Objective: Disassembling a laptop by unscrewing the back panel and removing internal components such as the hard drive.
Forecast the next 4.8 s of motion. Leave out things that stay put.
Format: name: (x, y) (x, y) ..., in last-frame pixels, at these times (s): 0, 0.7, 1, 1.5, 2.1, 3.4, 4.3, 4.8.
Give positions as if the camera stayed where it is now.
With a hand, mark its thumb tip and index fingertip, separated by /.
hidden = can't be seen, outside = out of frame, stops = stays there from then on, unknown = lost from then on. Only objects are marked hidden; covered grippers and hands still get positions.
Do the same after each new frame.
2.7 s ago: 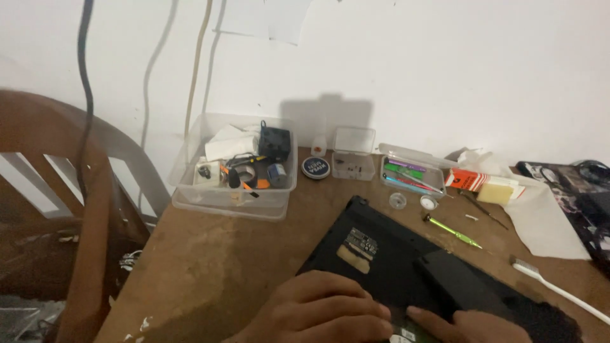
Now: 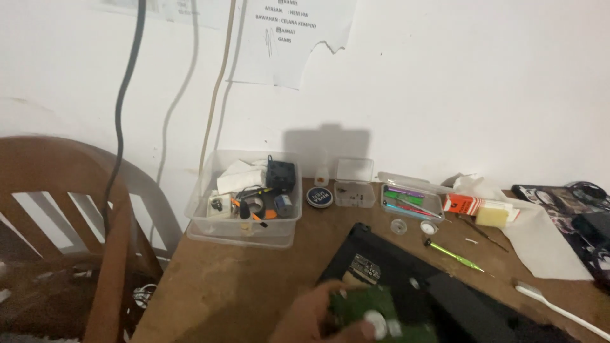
green hard drive: (370, 313) (229, 169) (232, 172) (239, 169) (240, 177) (236, 180) stops
black plastic cover panel: (469, 310) (469, 310) (469, 310) (468, 311) (481, 302) (450, 337) (584, 247) outside
plain black laptop: (424, 314) (424, 314) (424, 314) (424, 314) (424, 314) (424, 314) (430, 333) (421, 338)
left hand: (370, 319)/(362, 297) (226, 168)/(218, 162) (238, 179)/(221, 162) (244, 189)/(225, 158) (249, 192)/(235, 167) outside/(392, 321) (311, 322)/(319, 282) (295, 327)/(306, 292)

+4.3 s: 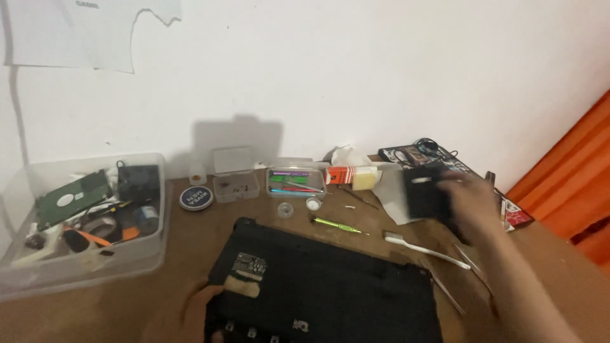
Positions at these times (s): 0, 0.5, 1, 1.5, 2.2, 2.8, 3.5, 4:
black plastic cover panel: (427, 193) (471, 192) (460, 191) stops
plain black laptop: (322, 307) (322, 313) (321, 311) (288, 313) (285, 340) stops
small blue pry pick: hidden hidden hidden (311, 305) (253, 340) (253, 342) (257, 339) (262, 333)
left hand: (215, 335)/(217, 289) outside/(209, 302) outside/(209, 301) outside/(183, 304) (222, 323)/(225, 278) (222, 323)/(225, 281) (218, 317)/(224, 282) (218, 318)/(227, 281)
right hand: (444, 187)/(439, 179) (492, 191)/(494, 196) (435, 202)/(424, 202) (302, 319)/(305, 303) (248, 332)/outside (248, 330)/outside (252, 332)/outside (258, 322)/(255, 335)

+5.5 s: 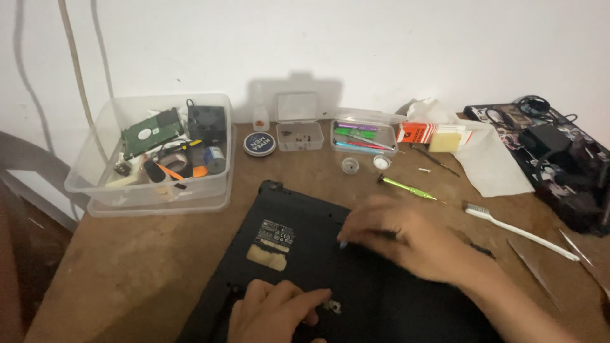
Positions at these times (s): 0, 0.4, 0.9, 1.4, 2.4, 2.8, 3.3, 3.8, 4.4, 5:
small blue pry pick: (343, 243) (332, 273) (330, 290) (329, 307) (329, 285) (325, 289) (322, 297) (328, 262) (335, 239) (340, 238)
left hand: (332, 338)/(331, 291) (335, 335)/(338, 293) (290, 319)/(308, 303) (295, 324)/(298, 311) (314, 318)/(300, 315) (305, 320)/(297, 322) (301, 311)/(295, 325) (319, 291)/(297, 326) (326, 289)/(332, 286) (364, 284)/(342, 248)
right hand: (353, 235)/(342, 243) (341, 264)/(323, 271) (335, 289)/(321, 302) (322, 294)/(319, 309) (333, 274)/(329, 286) (330, 277)/(320, 291) (324, 292)/(318, 296) (323, 257)/(327, 270) (334, 232)/(330, 243) (342, 230)/(333, 239)

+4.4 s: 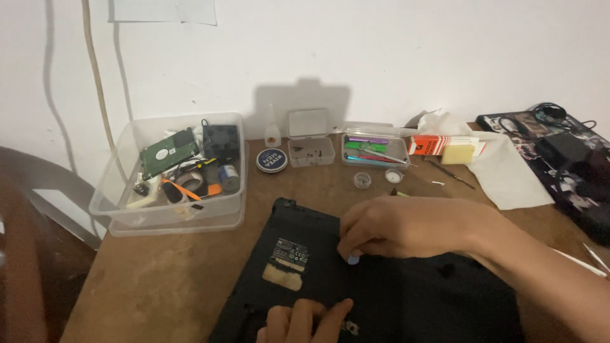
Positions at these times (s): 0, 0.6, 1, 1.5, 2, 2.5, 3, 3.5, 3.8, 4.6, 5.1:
small blue pry pick: (354, 259) (358, 258) (357, 254) (370, 247) (399, 259) (448, 275) (424, 268) (426, 265) (451, 279) (467, 258) (465, 260)
left hand: (345, 308)/(350, 306) (384, 305)/(359, 266) (360, 307)/(356, 264) (354, 285)/(353, 264) (390, 279)/(377, 254) (392, 282)/(383, 257) (396, 287)/(384, 256) (395, 288)/(382, 256) (395, 289)/(382, 259) (397, 287)/(385, 259) (390, 280)/(374, 251)
right hand: (352, 253)/(348, 263) (360, 250)/(351, 259) (359, 250)/(353, 254) (372, 252)/(374, 256) (407, 264)/(399, 265) (455, 273)/(444, 282) (427, 266)/(412, 263) (427, 266)/(418, 266) (455, 277)/(449, 284) (471, 263)/(456, 255) (467, 262)/(455, 252)

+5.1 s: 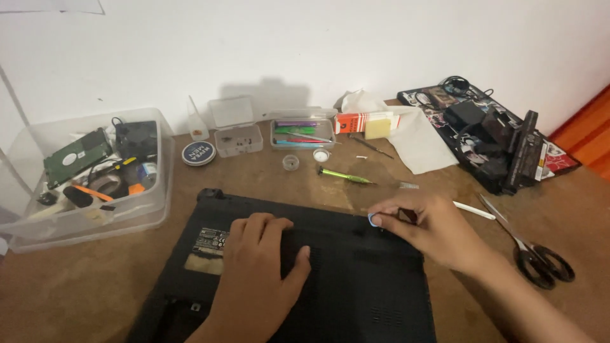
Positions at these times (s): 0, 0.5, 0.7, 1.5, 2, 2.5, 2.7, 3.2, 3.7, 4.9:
plain black laptop: (293, 299) (293, 299) (293, 299) (293, 299) (293, 299) (293, 299) (293, 299) (285, 307) (273, 300) (275, 281)
small blue pry pick: (374, 220) (397, 224) (405, 226) (406, 229) hidden hidden hidden hidden hidden hidden
left hand: (305, 248)/(292, 225) (299, 243)/(293, 227) (298, 243)/(293, 228) (296, 244)/(294, 230) (296, 244)/(293, 230) (292, 243)/(292, 232) (292, 243)/(290, 232) (279, 260)/(284, 231) (241, 335)/(266, 228) (260, 313)/(235, 215)
right hand: (375, 221)/(366, 215) (396, 231)/(392, 227) (407, 232)/(400, 229) (408, 237)/(399, 230) (418, 231)/(416, 230) (420, 253)/(420, 246) (421, 267)/(420, 262) (423, 297)/(428, 291) (408, 275)/(406, 262) (414, 253)/(415, 246)

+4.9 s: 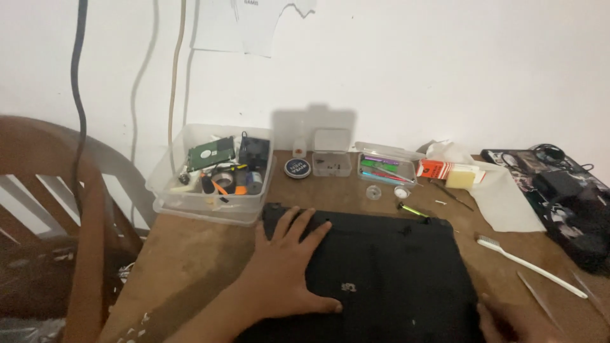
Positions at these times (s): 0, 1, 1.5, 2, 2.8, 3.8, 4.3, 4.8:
plain black laptop: (362, 286) (377, 285) (374, 276) stops
left hand: (342, 311)/(329, 224) (355, 305)/(344, 224) (350, 299)/(345, 221) stops
right hand: (483, 308)/(485, 301) (506, 332)/(513, 329) outside (494, 342)/outside outside outside (369, 332)/outside (391, 313)/(382, 307)

